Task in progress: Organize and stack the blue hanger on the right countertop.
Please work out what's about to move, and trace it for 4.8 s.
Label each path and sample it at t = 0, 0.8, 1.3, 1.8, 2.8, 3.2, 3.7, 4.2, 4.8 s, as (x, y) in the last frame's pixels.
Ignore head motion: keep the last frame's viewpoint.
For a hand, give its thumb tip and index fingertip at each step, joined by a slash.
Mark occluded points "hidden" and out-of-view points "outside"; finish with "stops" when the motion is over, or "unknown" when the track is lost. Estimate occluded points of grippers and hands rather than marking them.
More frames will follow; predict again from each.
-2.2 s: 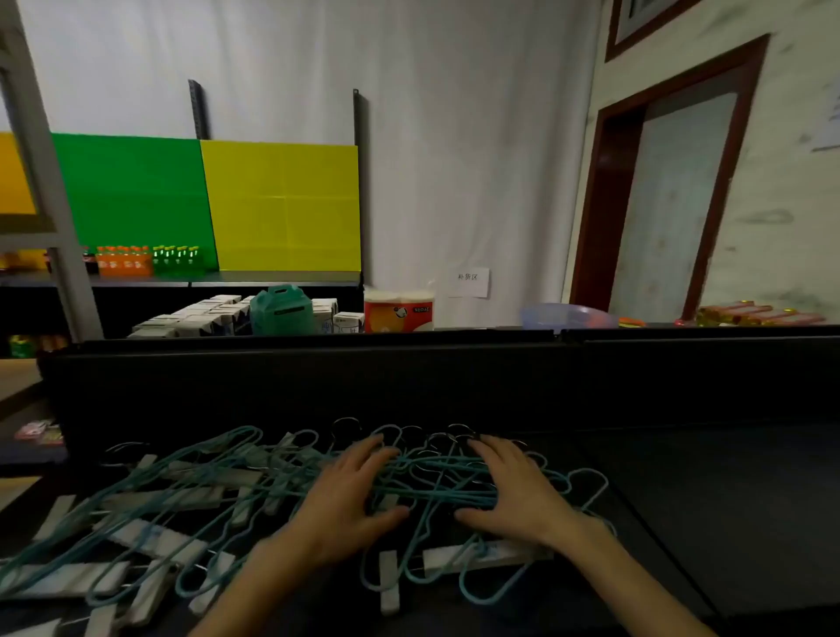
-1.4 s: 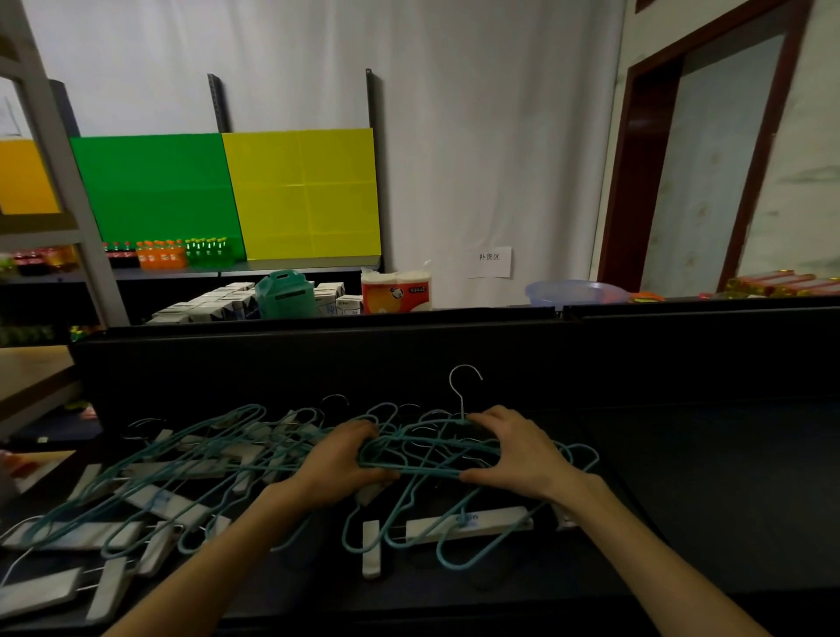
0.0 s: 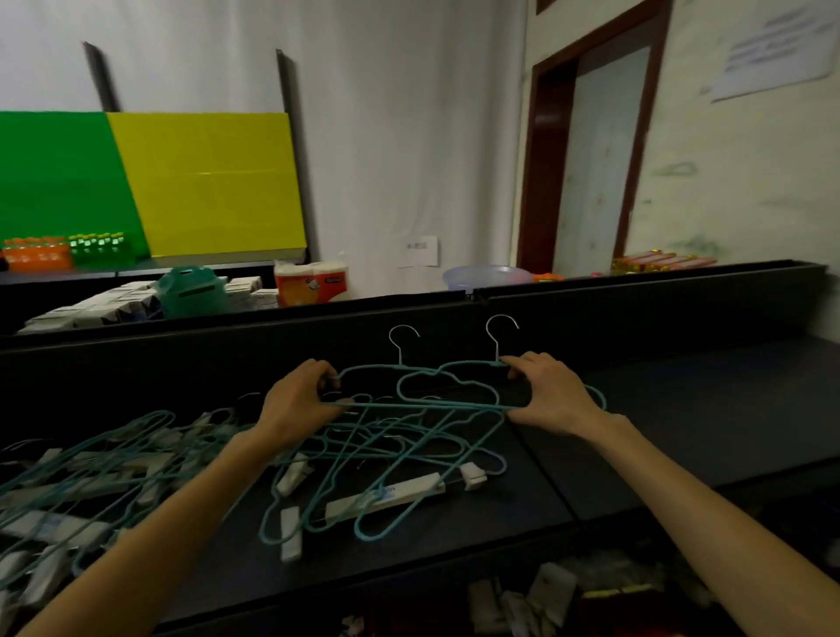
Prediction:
blue hanger with metal hook: (398, 389) (740, 384) (823, 356) (807, 357) (817, 361) (825, 362) (816, 366) stops
blue hanger with metal hook: (499, 389) outside outside outside (822, 358) (828, 360) (818, 362) stops
left hand: (353, 403)/(333, 388) (693, 396)/(682, 377) (783, 377)/(763, 363) (766, 372)/(751, 353) (751, 357)/(747, 356) (773, 362)/(752, 355) (694, 394)/(632, 377) (332, 581)/(261, 571) (85, 485)/(39, 461)
right hand: (502, 415)/(500, 358) outside outside outside/(834, 338) outside/(806, 343) outside/(805, 340) (730, 380)/(710, 341) (439, 477)/(421, 416) (170, 480)/(191, 419)

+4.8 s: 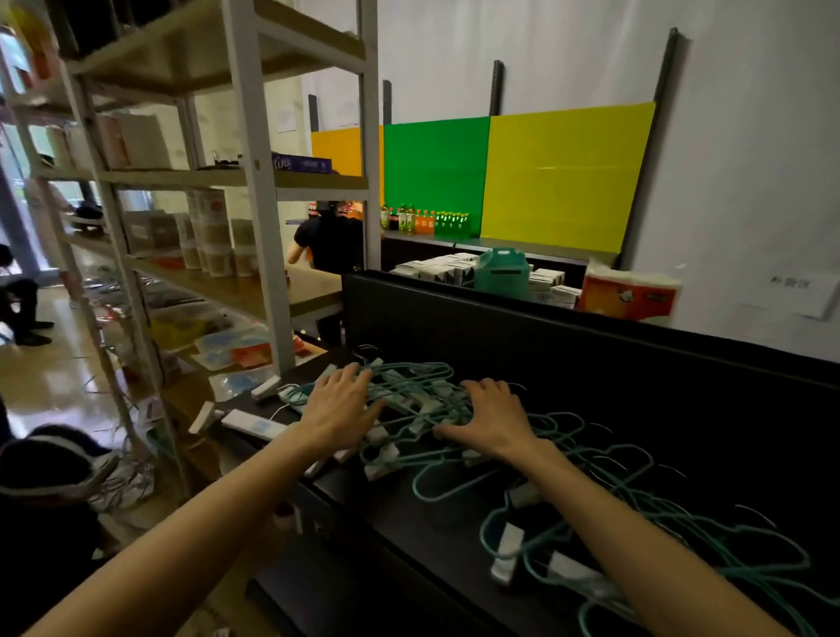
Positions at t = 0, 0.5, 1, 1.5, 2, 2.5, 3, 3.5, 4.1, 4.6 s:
blue hanger with metal hook: (374, 385) (383, 373) (408, 345) (754, 499) hidden hidden hidden hidden hidden hidden
blue hanger with metal hook: hidden (454, 416) (498, 413) outside hidden hidden hidden hidden hidden hidden
left hand: (386, 397)/(371, 365) (394, 381)/(387, 362) (429, 358)/(431, 321) outside unknown
right hand: (433, 427)/(465, 384) (430, 412)/(452, 377) (463, 416)/(491, 370) outside unknown

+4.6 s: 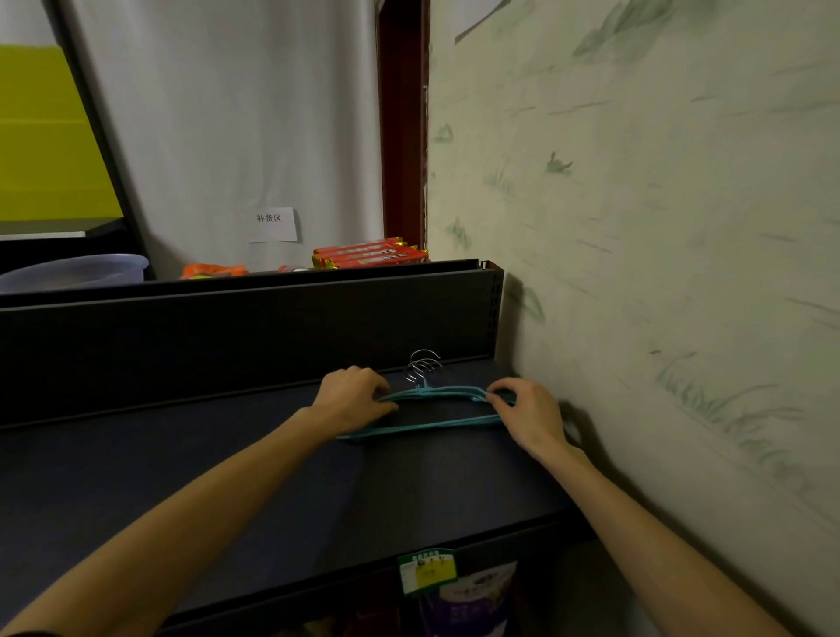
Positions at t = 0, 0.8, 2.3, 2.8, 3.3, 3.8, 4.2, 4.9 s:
left hand: (393, 398)/(390, 388) (371, 405)/(363, 406) outside outside outside outside outside outside
right hand: (488, 394)/(487, 388) (473, 396)/(475, 391) outside outside outside outside outside outside

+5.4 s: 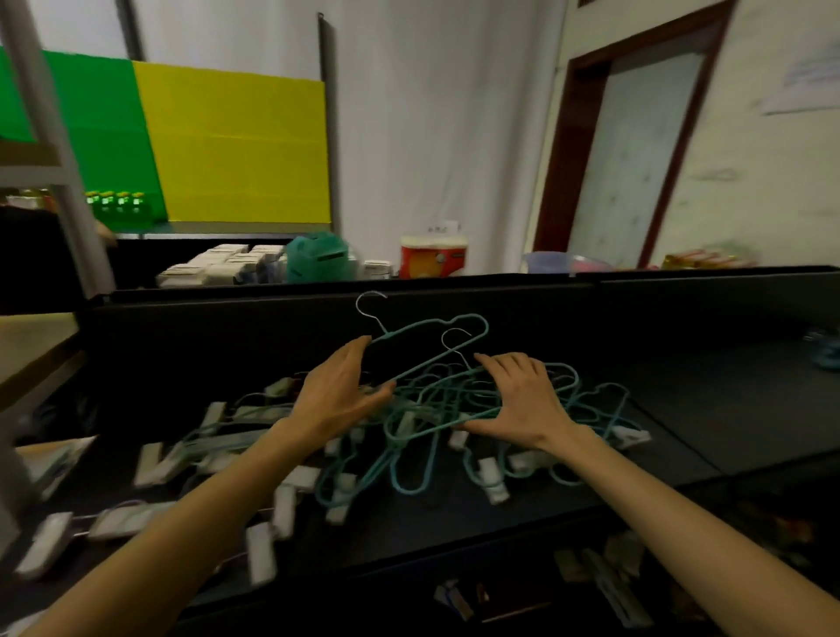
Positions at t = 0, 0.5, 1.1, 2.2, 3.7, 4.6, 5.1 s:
blue hanger with metal hook: (398, 357) (696, 373) (821, 333) outside outside outside outside
blue hanger with metal hook: (480, 397) (766, 420) outside outside outside outside hidden
left hand: (395, 381)/(366, 331) (706, 389)/(676, 338) (828, 342)/(792, 312) outside/(821, 312) outside outside/(823, 344) outside/(833, 327)
right hand: (458, 420)/(479, 357) (765, 432)/(768, 391) outside outside outside outside outside

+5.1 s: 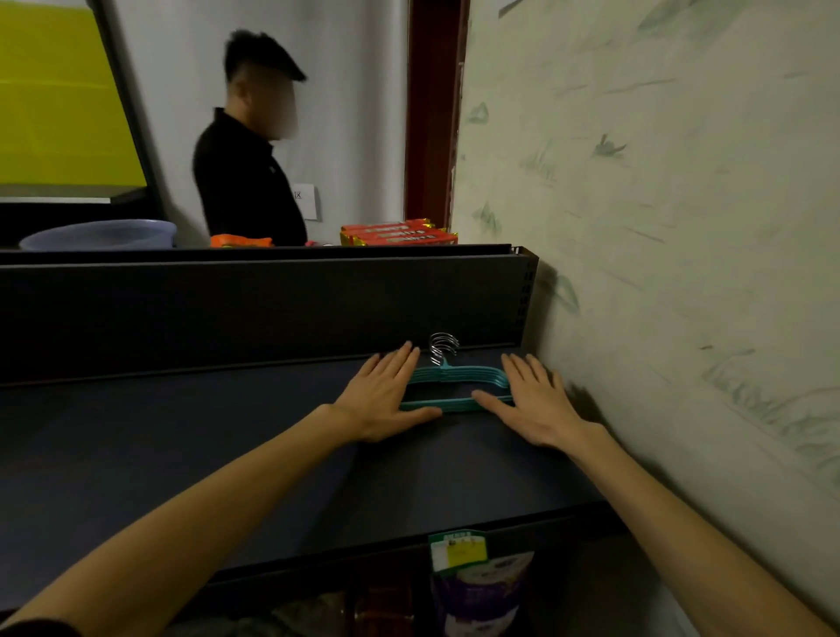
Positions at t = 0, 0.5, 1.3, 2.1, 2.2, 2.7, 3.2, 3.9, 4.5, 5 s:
left hand: (434, 407)/(416, 346) (47, 434)/(47, 380) outside outside outside outside outside outside outside outside
right hand: (475, 390)/(504, 353) (171, 401)/(230, 351) outside outside outside outside outside outside outside outside

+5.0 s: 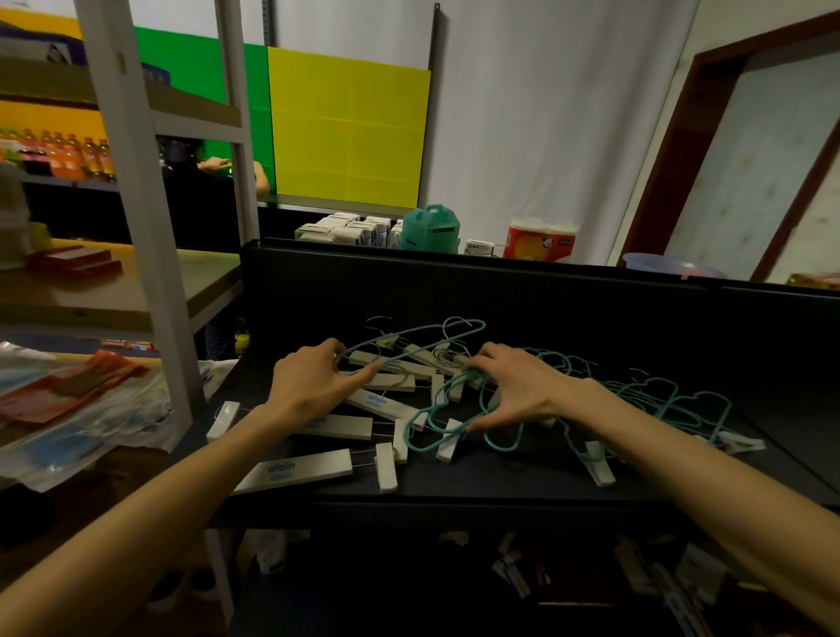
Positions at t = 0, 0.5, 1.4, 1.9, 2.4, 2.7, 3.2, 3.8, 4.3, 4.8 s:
blue hanger with metal hook: (396, 351) (410, 344) (508, 330) (770, 371) outside outside outside outside outside outside
blue hanger with metal hook: (480, 398) (474, 401) (600, 387) outside outside outside outside outside outside outside
left hand: (378, 362)/(344, 354) (386, 358)/(353, 349) (497, 348)/(464, 311) (758, 387)/(712, 332) outside outside outside outside outside outside
right hand: (468, 430)/(463, 359) (457, 430)/(461, 359) (576, 400)/(592, 347) outside outside outside outside outside outside outside

